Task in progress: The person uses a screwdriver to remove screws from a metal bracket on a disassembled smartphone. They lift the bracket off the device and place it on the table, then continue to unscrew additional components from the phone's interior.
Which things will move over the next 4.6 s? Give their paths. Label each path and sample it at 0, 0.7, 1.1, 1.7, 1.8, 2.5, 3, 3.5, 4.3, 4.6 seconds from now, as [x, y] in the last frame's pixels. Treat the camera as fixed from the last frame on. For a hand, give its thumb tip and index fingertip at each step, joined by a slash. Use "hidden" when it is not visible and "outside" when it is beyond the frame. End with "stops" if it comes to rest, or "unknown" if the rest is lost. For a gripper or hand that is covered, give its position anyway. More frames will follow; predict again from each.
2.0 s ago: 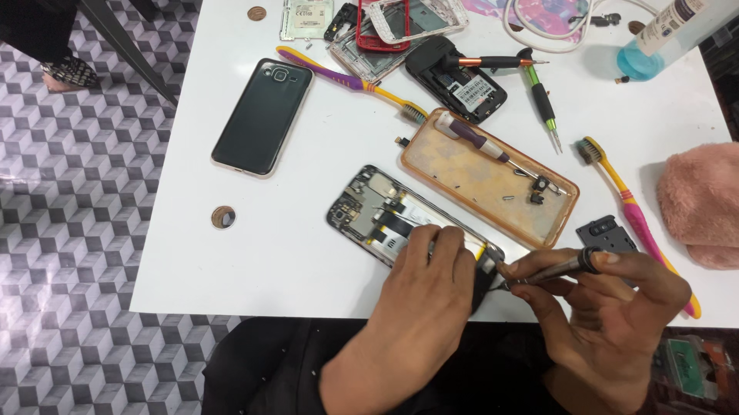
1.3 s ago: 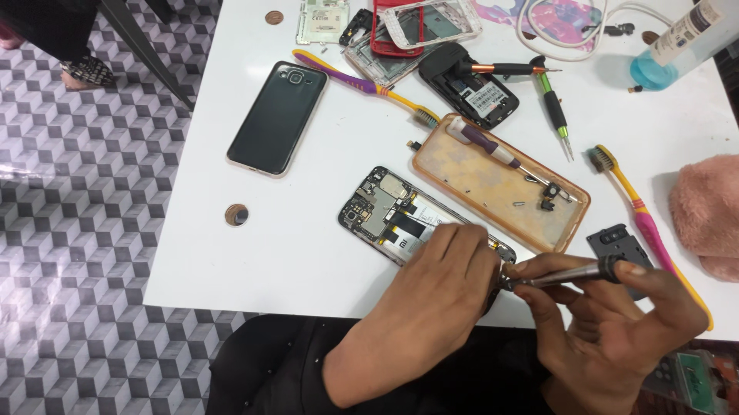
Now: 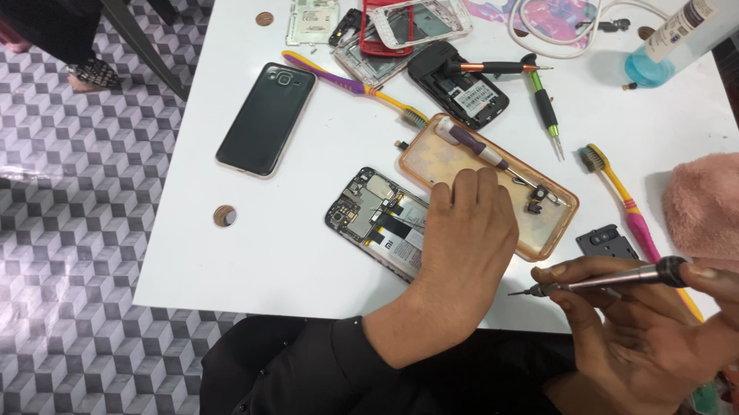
silver precision screwdriver: [606, 281] [529, 307] [511, 307] [525, 312] [529, 318] [522, 314] [541, 332] [538, 338] [536, 343] [540, 338]
left hand: [474, 243]/[476, 208] [415, 300]/[449, 269] [431, 308]/[463, 291] [433, 308]/[462, 293] [434, 310]/[460, 296] [438, 309]/[454, 297] [443, 315]/[455, 310] [450, 317]/[456, 311] [444, 330]/[463, 311] [449, 324]/[468, 299]
right hand: [561, 283]/[672, 229] [495, 317]/[598, 282] [478, 323]/[561, 289] [541, 327]/[477, 340] [556, 321]/[506, 324] [511, 311]/[546, 292] [548, 346]/[515, 319] [570, 345]/[530, 316] [526, 359]/[521, 312] [585, 351]/[535, 319]

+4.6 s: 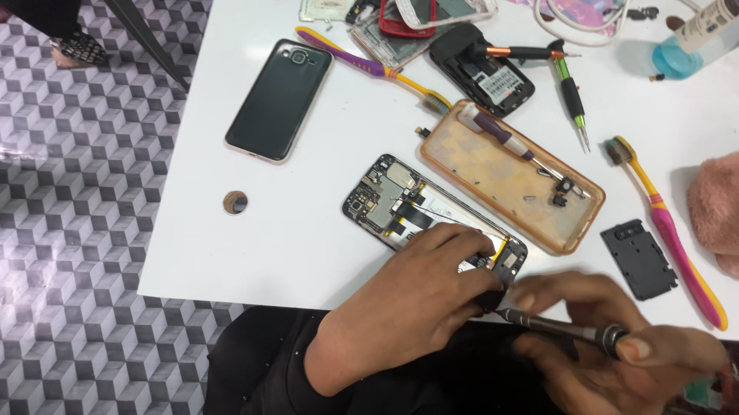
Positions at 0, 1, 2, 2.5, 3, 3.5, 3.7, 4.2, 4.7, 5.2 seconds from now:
silver precision screwdriver: [559, 327] [564, 323] [567, 292] [576, 285] [647, 239] [601, 231] [585, 234] [609, 225] [629, 236] [590, 242]
disassembled smartphone: [434, 231] [427, 232] [405, 236] [405, 234] [403, 232] [404, 234] [404, 234] [404, 234] [404, 234] [403, 241]
left hand: [472, 314]/[493, 289] [460, 307]/[490, 290] [467, 301]/[483, 279] [472, 292]/[473, 270] [473, 243]/[480, 216] [500, 222]/[504, 196] [475, 220]/[481, 191] [489, 222]/[497, 197] [484, 231]/[500, 191] [459, 277]/[468, 219]
right hand: [608, 341]/[553, 309] [513, 347]/[615, 306] [546, 310]/[642, 268] [550, 295]/[660, 255] [607, 238]/[717, 236] [565, 242]/[673, 219] [564, 248]/[670, 226] [577, 231]/[678, 226] [604, 241]/[731, 241] [572, 246]/[681, 246]

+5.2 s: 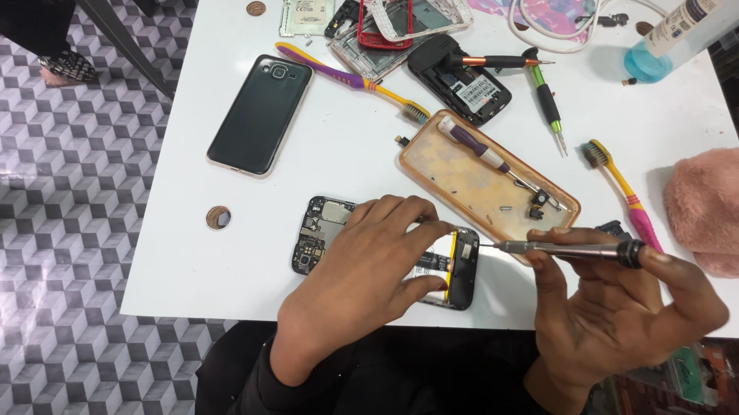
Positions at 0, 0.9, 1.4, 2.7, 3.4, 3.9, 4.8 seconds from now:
silver precision screwdriver: [563, 249] [551, 269] [552, 268] [533, 263] [541, 267] [537, 272] [549, 270]
left hand: [439, 287]/[447, 229] [453, 325]/[457, 235] [454, 325]/[465, 244] [449, 329]/[463, 248] [453, 311]/[465, 252] [451, 291]/[460, 268] [457, 277]/[458, 264]
right hand: [548, 253]/[647, 252] [535, 260]/[627, 262] [539, 264]/[627, 265] [497, 282]/[566, 244] [507, 283]/[596, 247] [498, 278]/[591, 251] [508, 284]/[603, 252]

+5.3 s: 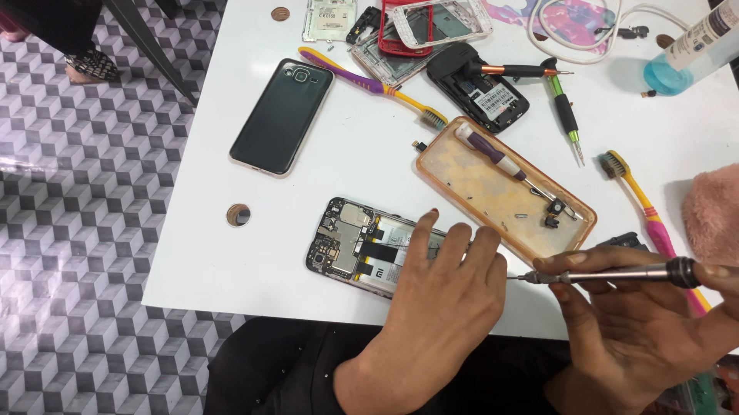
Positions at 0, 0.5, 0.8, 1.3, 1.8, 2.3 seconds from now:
silver precision screwdriver: [604, 276] [603, 281] [599, 278] [630, 264] [577, 253] [577, 254]
tan translucent phone case: [506, 193] [506, 193] [506, 193] [506, 193] [495, 203] [496, 204]
left hand: [476, 286]/[472, 279] [471, 287]/[469, 276] [466, 290]/[467, 275] [458, 274]/[476, 255] [484, 231]/[480, 215] [468, 232]/[468, 217]
right hand: [563, 282]/[626, 230] [565, 288]/[696, 246] [562, 283]/[692, 242] [578, 262]/[712, 256] [559, 249]/[652, 243] [565, 256]/[656, 242]

